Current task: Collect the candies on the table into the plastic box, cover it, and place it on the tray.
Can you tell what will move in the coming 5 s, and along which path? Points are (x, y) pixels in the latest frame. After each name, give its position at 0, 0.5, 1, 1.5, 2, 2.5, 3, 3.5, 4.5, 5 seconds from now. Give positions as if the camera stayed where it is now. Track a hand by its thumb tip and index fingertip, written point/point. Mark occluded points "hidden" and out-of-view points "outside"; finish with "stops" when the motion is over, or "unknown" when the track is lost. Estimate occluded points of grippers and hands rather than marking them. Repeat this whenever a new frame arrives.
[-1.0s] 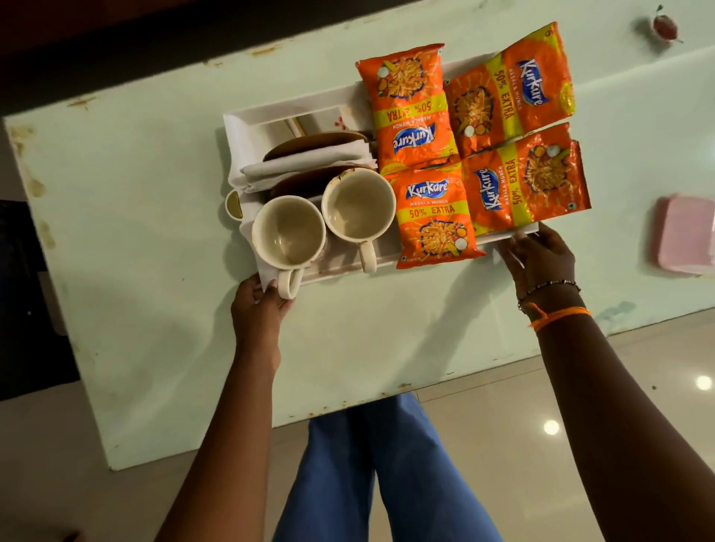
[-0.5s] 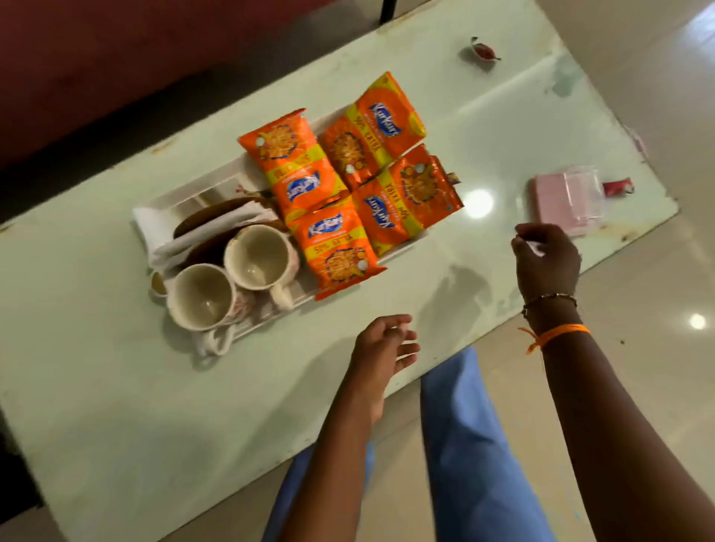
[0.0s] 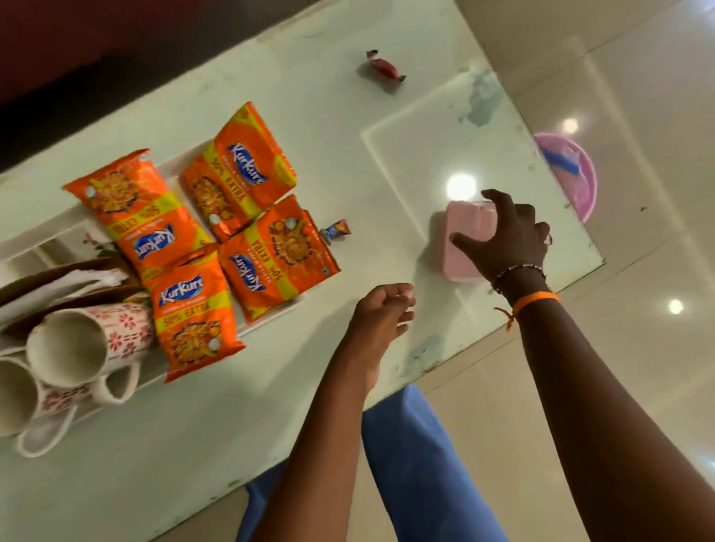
clear plastic box: (483, 232) (400, 254) (372, 310) (346, 325) (391, 275) (422, 253) (405, 204) (388, 195) (332, 256) (327, 280)
pink plastic lid: (467, 244) (404, 236) (391, 279) (408, 290) (408, 290) (408, 290) (408, 290) (408, 290) (376, 273) (401, 221)
blue wrapped candy: (335, 231) (335, 231) (335, 231) (336, 231) (420, 239) (436, 247) (419, 194) (392, 179) (346, 255) (348, 284)
red flat-wrapped candy: (531, 239) (531, 239) (531, 239) (531, 239) (531, 239) (508, 237) (405, 203) (382, 192) (325, 262) hidden
red twist-wrapped candy: (385, 67) (385, 67) (385, 67) (385, 67) (385, 67) (385, 67) (385, 67) (399, 101) hidden hidden
left hand: (410, 294)/(414, 287) (432, 258)/(379, 229) (397, 327)/(350, 293) (368, 363)/(317, 308) (426, 312)/(364, 257) (440, 295)/(396, 235) (437, 234)/(379, 187) (414, 224)/(359, 172) (353, 287)/(290, 233) (326, 317)/(283, 259)
right hand: (453, 234)/(485, 192) (441, 230)/(441, 209) (392, 254)/(384, 264) (342, 237)/(329, 212) (419, 258)/(422, 236) (511, 240)/(502, 228) (418, 136)/(417, 117) (415, 134)/(398, 112) (365, 296)/(386, 247) (424, 240)/(428, 219)

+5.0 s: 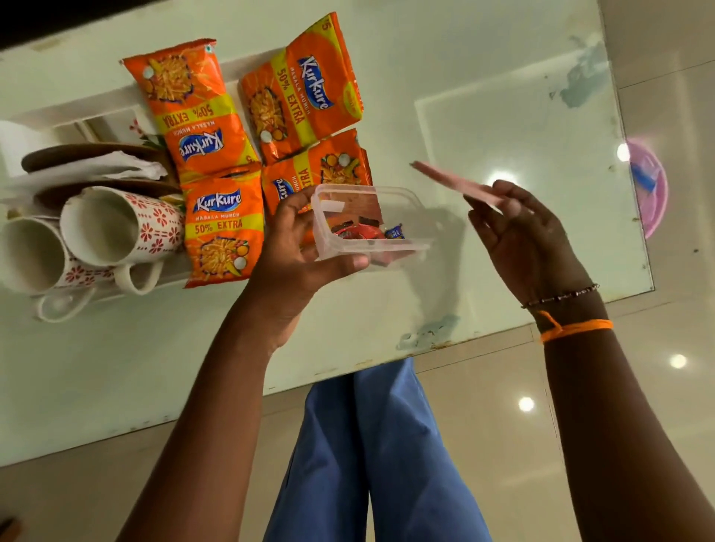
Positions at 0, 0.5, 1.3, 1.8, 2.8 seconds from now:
clear plastic box: (370, 226) (372, 214) (189, 260) (37, 296) (75, 127)
pink plastic lid: (460, 186) (387, 193) (221, 246) (87, 282) (88, 120)
left hand: (364, 260)/(332, 191) (365, 236)/(338, 162) (136, 218)/(180, 206) outside/(22, 244) (17, 154)/(31, 130)
right hand: (485, 208)/(494, 188) (408, 238)/(400, 158) (195, 313)/(206, 203) (68, 246)/(56, 254) (120, 115)/(128, 106)

